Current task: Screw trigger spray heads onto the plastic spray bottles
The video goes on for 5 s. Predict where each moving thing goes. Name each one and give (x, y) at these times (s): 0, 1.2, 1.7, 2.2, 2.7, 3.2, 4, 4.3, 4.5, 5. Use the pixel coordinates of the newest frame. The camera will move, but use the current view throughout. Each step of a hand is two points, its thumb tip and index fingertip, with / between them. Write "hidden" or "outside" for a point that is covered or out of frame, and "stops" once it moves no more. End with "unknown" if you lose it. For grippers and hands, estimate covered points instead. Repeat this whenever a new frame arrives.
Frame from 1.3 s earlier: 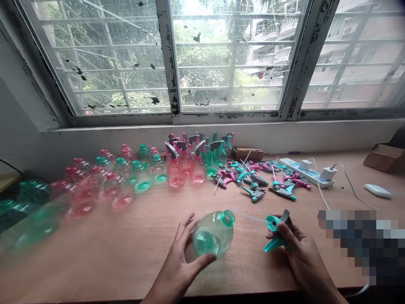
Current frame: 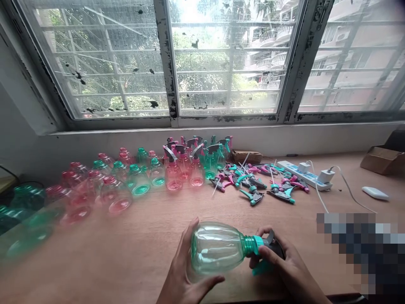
left hand: (218, 273)/(197, 221) (214, 269)/(197, 219) (215, 270)/(192, 220) (217, 276)/(195, 220) (215, 272)/(195, 220) (211, 272)/(195, 222) (212, 268)/(197, 219) (212, 266)/(201, 221) (212, 267)/(196, 221) (215, 270)/(194, 219)
right hand: (258, 245)/(257, 241) (252, 252)/(247, 247) (251, 252)/(247, 247) (251, 252)/(248, 246) (251, 253)/(247, 247) (250, 252)/(247, 245) (252, 248)/(248, 244) (252, 250)/(249, 248) stops

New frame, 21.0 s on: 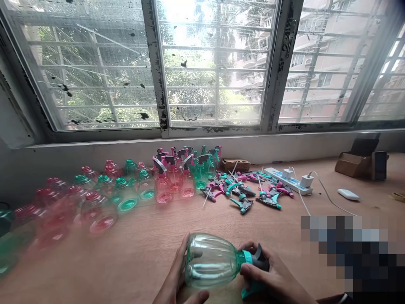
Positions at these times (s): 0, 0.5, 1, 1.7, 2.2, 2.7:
left hand: (200, 283)/(188, 234) (201, 285)/(190, 237) (201, 287)/(187, 234) (201, 288)/(185, 235) (202, 292)/(187, 235) (203, 288)/(187, 233)

